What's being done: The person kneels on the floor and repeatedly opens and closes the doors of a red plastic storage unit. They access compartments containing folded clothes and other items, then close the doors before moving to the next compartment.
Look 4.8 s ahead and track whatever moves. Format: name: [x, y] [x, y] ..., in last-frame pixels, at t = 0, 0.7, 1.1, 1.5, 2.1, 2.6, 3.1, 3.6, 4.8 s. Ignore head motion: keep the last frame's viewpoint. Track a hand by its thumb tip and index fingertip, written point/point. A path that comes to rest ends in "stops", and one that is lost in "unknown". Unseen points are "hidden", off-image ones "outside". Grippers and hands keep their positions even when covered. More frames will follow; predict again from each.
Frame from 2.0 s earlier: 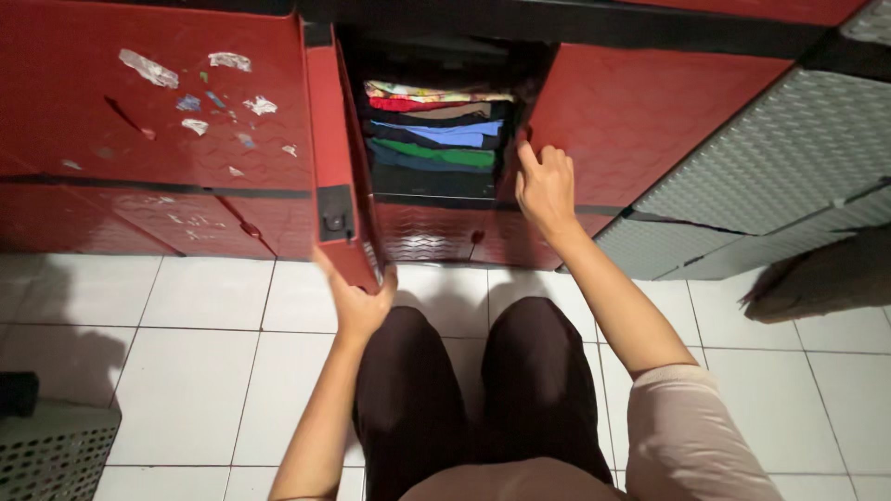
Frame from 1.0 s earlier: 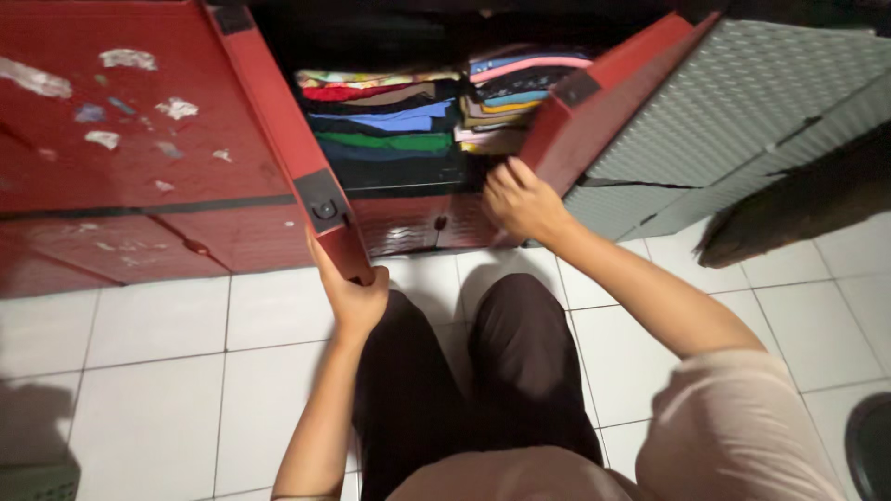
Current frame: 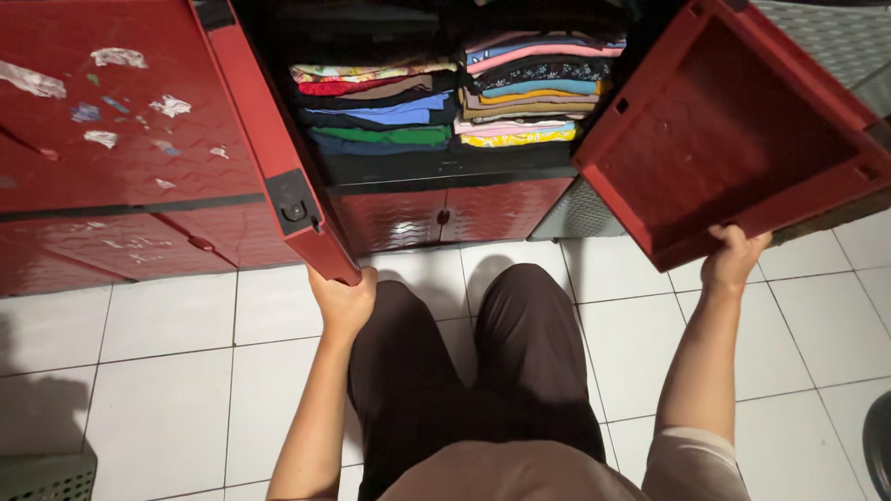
red plastic cabinet door: [271, 146] [309, 130] [349, 105] [349, 100] [345, 102] [338, 104] [618, 294] stops
red plastic cabinet door: [731, 139] [730, 133] [728, 130] [670, 133] [592, 87] [591, 84] [701, 301] stops
left hand: [363, 267]/[339, 246] [408, 235]/[334, 200] [438, 173]/[422, 116] [420, 164]/[427, 105] [453, 160]/[428, 106] [449, 151]/[426, 100] [454, 226]/[425, 181] [466, 266]/[430, 227] unknown
right hand: [720, 230]/[737, 213] [718, 230]/[740, 206] [705, 236]/[726, 217] [623, 239]/[683, 208] [457, 127]/[506, 76] [445, 121]/[496, 70] [449, 216]/[469, 168] [470, 259]/[461, 215] unknown

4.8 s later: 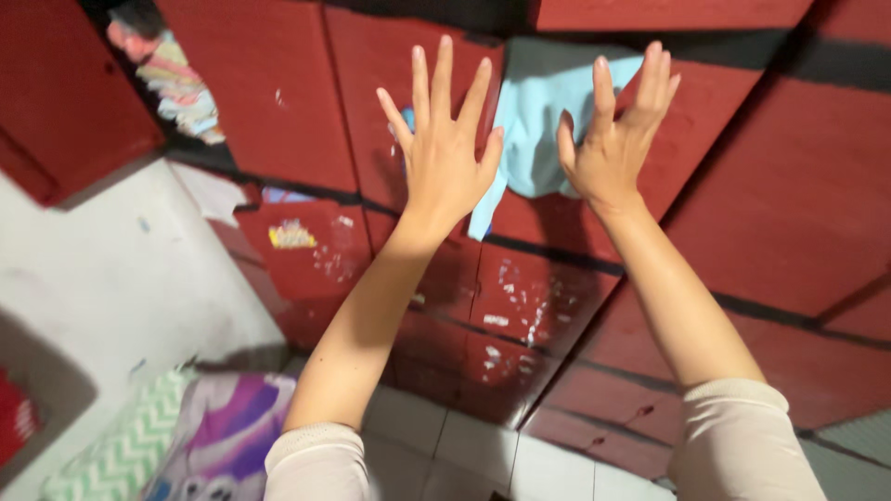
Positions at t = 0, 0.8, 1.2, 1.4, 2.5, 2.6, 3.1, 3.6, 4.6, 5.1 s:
red plastic cabinet door: [668, 13] outside outside outside outside outside outside outside outside outside
left hand: [499, 133]/[489, 63] outside outside outside [468, 40]/outside [467, 45]/outside [476, 47]/outside [651, 9]/outside outside [675, 27]/outside
right hand: [574, 123]/[603, 67] outside outside [818, 85]/outside outside outside [685, 1]/outside [745, 44]/outside [889, 92]/outside [676, 47]/outside

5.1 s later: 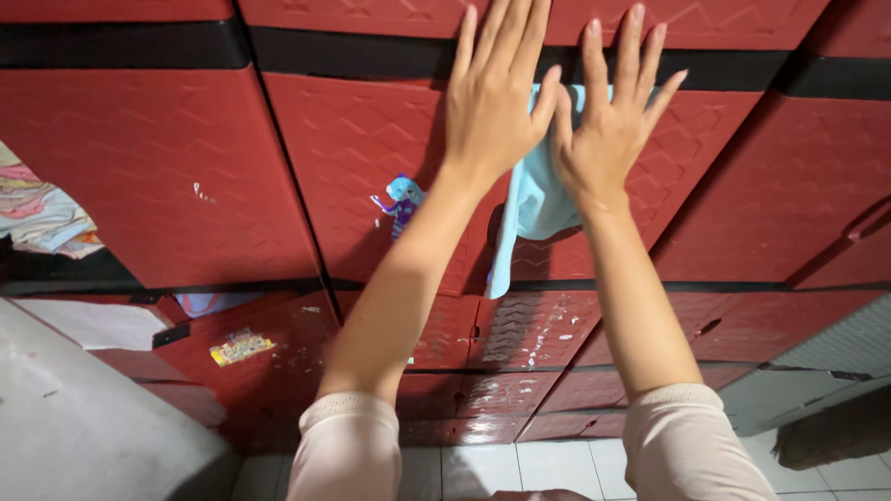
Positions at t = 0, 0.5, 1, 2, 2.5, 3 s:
red plastic cabinet door: [383, 17] hidden hidden hidden [413, 44] hidden
red plastic cabinet door: [682, 24] [688, 26] hidden hidden [673, 45] hidden
red cabinet door with blue mermaid sticker: [383, 188] [391, 210] [255, 233] [235, 223] stops
red cabinet door draped with clothes: [633, 195] [633, 195] [633, 195] [633, 195] [633, 195] [615, 158]
light blue garment: [540, 181] [540, 181] [540, 181] [540, 181] [540, 181] [531, 137]
left hand: [555, 71]/outside [503, 162]/[497, 129] [258, 229]/[184, 180] [551, 88]/[536, 42] [543, 82]/[535, 25] [525, 170]/[505, 138]
right hand: [557, 85]/[592, 23] [561, 108]/[601, 57] [575, 127]/[664, 92] [570, 70]/[598, 36] [556, 65]/[599, 16] [559, 95]/[611, 29]

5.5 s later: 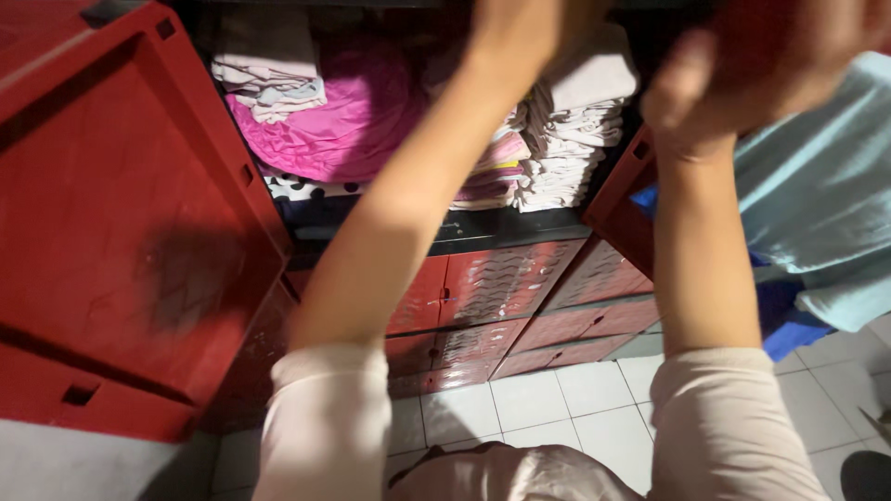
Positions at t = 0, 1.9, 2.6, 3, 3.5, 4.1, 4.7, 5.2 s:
red cabinet door with blue mermaid sticker: [125, 230] [125, 230] [125, 230] [125, 230] [125, 230] [113, 225] [341, 191] [328, 194]
red cabinet door draped with clothes: [710, 139] [784, 208] stops
light blue garment: [821, 202] [871, 248] stops
right hand: [696, 39]/outside [501, 4]/outside [540, 55]/outside [541, 93]/[570, 28] [456, 232]/[463, 200] [461, 233]/[469, 205] [471, 271]/[469, 232] [578, 258]/[596, 227]

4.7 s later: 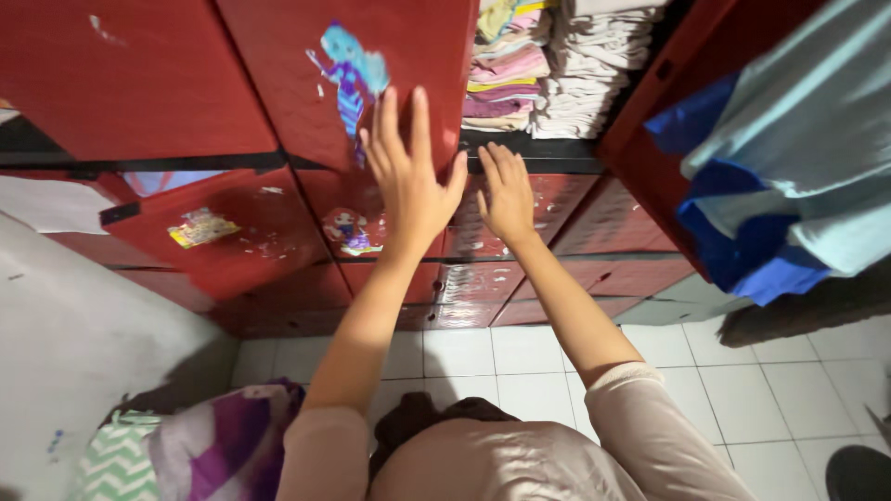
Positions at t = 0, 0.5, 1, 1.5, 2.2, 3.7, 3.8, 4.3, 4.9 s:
red cabinet door with blue mermaid sticker: [348, 77] [344, 94] [338, 92] [347, 89] [347, 94] [386, 156] stops
red cabinet door draped with clothes: [738, 111] [738, 111] [751, 114] [579, 91] [573, 105] hidden hidden hidden hidden
red cabinet door with red-haired girl sticker: [369, 218] [369, 218] [369, 218] [369, 218] [369, 218] [369, 218] [369, 218] [369, 218] [388, 210]
red cabinet door with white sticker residue: [536, 216] [536, 216] [536, 216] [536, 216] [536, 216] [551, 207] [550, 213] [595, 233] [634, 240]
light blue garment: [814, 139] [814, 139] [880, 95] [569, 83] [538, 64] [537, 182] stops
left hand: [461, 156]/[413, 95] [465, 137]/[428, 81] [464, 143]/[416, 91] [445, 121]/[420, 77] [451, 138]/[428, 91] [459, 257]/[466, 225] [464, 256]/[472, 225] [553, 319]/[563, 283] [470, 227]/[477, 198]
right hand: [481, 193]/[482, 150] [588, 175]/[610, 139] [871, 134]/outside [507, 156]/[571, 79] [472, 98]/[495, 36] [496, 254]/[487, 237] [504, 268]/[496, 254] [620, 285]/[634, 273] [687, 259]/[698, 238]

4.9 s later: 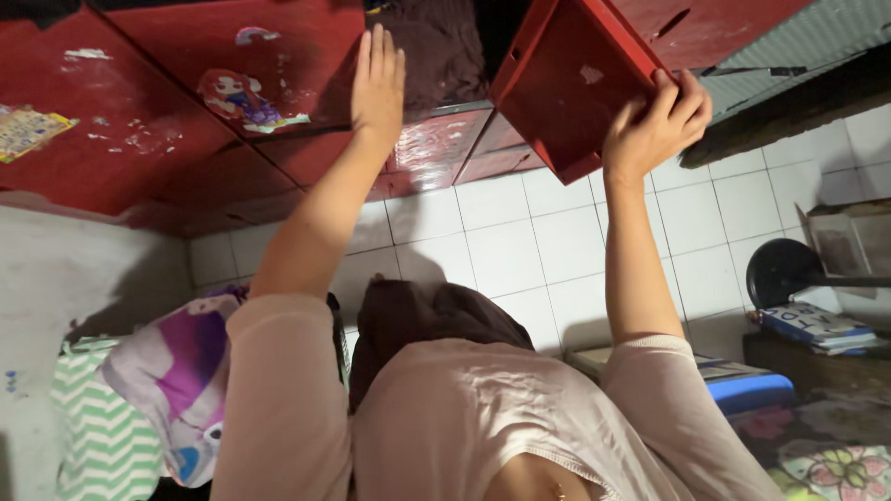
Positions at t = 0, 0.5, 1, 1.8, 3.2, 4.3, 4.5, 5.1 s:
red cabinet door with red-haired girl sticker: [258, 70] [262, 83] [198, 122] [160, 143] [269, 78] [280, 71] [274, 73] [269, 98]
red cabinet door with white sticker residue: [582, 86] [582, 82] [576, 75] [575, 79] [588, 89] [521, 90] [497, 70] [489, 69]
left hand: [395, 87]/[398, 45] [389, 98]/[384, 62] [337, 198]/[333, 181] [149, 196]/[90, 192] [395, 88]/[368, 23] [394, 99]/[379, 26] [386, 114]/[375, 37] [365, 155]/[354, 86]
right hand: [643, 106]/[658, 78] [646, 115]/[667, 78] [640, 114]/[659, 76] [633, 119]/[655, 77] [644, 130]/[668, 93] [493, 152]/[517, 112] [444, 123]/[462, 65] [403, 87]/[426, 32]

